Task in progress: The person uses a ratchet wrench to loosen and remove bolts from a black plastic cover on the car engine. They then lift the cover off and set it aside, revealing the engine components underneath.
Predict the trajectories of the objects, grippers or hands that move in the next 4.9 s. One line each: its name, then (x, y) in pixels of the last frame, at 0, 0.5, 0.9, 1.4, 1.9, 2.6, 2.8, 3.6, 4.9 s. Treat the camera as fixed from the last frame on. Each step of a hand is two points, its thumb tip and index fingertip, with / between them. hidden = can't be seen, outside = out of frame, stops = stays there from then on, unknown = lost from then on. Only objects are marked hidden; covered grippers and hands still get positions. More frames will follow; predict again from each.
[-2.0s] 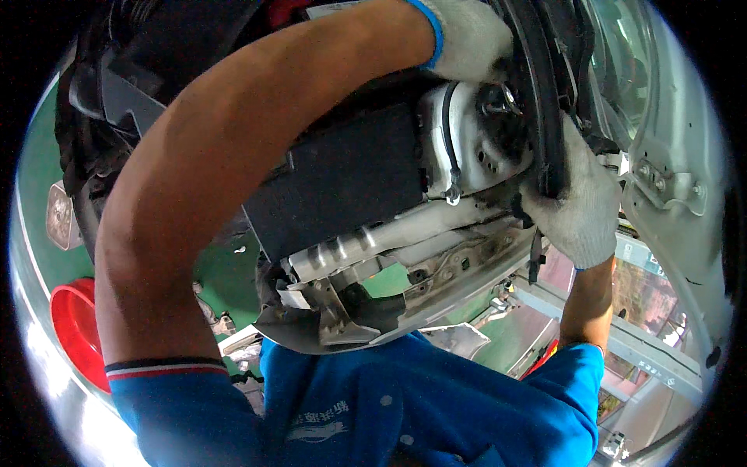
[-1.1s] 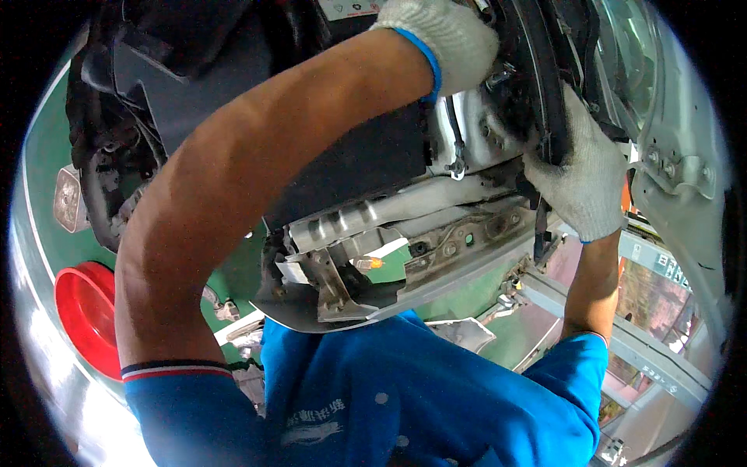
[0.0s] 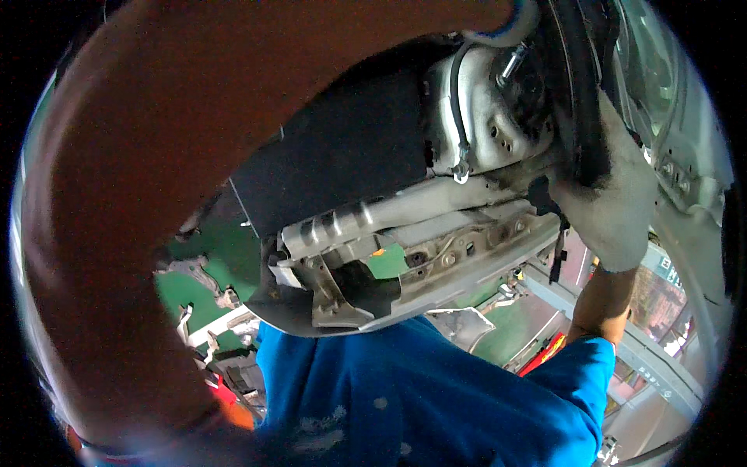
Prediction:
chrome ratchet wrench with socket: (517, 53) (520, 59) (520, 64) (526, 71) (531, 79) (536, 92) (537, 96) (532, 81) (531, 78)
long black plastic cowl cover: (579, 72) (573, 84) (578, 85) (588, 90) (582, 98) (575, 81) (578, 75) (581, 65) (585, 49)
left hand: (479, 30)/(474, 24) (475, 22)/(460, 5) (450, 40)/(449, 33) (493, 71)/(484, 66) (463, 47)/(457, 34) (494, 126)/(482, 125) (552, 150)/(533, 128) (488, 115)/(483, 105) (503, 113)/(499, 110)
right hand: (567, 165)/(583, 81) (562, 166)/(580, 94) (567, 164)/(588, 93) (576, 170)/(597, 94) (567, 165)/(588, 98) (568, 164)/(579, 87) (567, 157)/(584, 82) (571, 161)/(589, 86) (571, 160)/(592, 87)

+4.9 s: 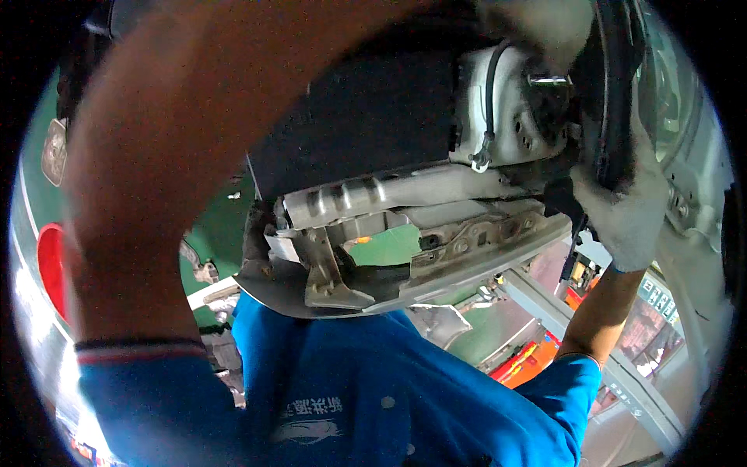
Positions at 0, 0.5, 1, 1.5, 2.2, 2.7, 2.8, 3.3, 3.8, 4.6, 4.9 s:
chrome ratchet wrench with socket: (563, 79) (572, 103) (568, 92) (563, 80) (567, 73) (567, 77) (567, 78) (568, 91) (568, 102) (563, 85) (561, 78)
long black plastic cowl cover: (616, 64) (613, 58) (617, 83) (613, 74) (615, 68) (614, 79) (612, 74) (615, 76) (614, 76) (615, 74) (615, 67)
left hand: (533, 107)/(526, 104) (580, 153)/(558, 141) (553, 120)/(536, 107) (548, 101)/(528, 93) (569, 59)/(557, 60) (560, 132)/(541, 133) (552, 99)/(532, 94) (553, 125)/(543, 123) (555, 143)/(551, 124) (540, 116)/(549, 114) (522, 80)/(529, 86)
right hand: (590, 161)/(617, 99) (583, 156)/(623, 92) (593, 158)/(625, 94) (589, 158)/(617, 94) (590, 159)/(618, 93) (588, 160)/(615, 105) (589, 156)/(614, 93) (591, 165)/(616, 103) (595, 162)/(619, 98) (588, 158)/(634, 102) (595, 152)/(633, 90)

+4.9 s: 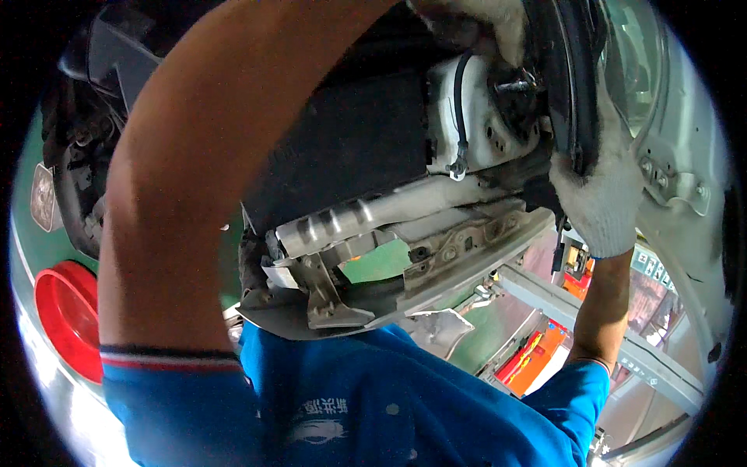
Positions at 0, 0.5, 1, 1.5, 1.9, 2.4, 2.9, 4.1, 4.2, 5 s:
chrome ratchet wrench with socket: (528, 78) (531, 87) (534, 97) (535, 107) (530, 89) (528, 86) (526, 83) (536, 115) (534, 110) hidden
long black plastic cowl cover: (579, 61) (580, 75) (578, 70) (574, 66) (570, 74) (572, 82) (571, 79) (580, 80) (576, 70) (583, 77)
left hand: (489, 86)/(498, 90) (503, 125)/(499, 116) (539, 137)/(515, 128) (546, 138)/(530, 134) (514, 106)/(497, 98) (507, 93)/(490, 79) (507, 110)/(499, 98) (537, 136)/(519, 118) (537, 143)/(518, 125) (512, 110)/(499, 108)

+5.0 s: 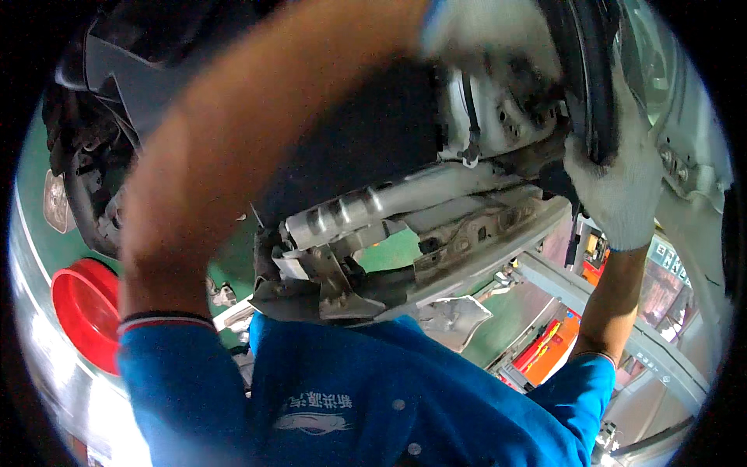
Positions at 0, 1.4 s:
long black plastic cowl cover: (595, 56) (566, 2)
left hand: (522, 92)/(510, 91) (506, 84)/(499, 74)
right hand: (587, 137)/(609, 70) (553, 115)/(579, 76)

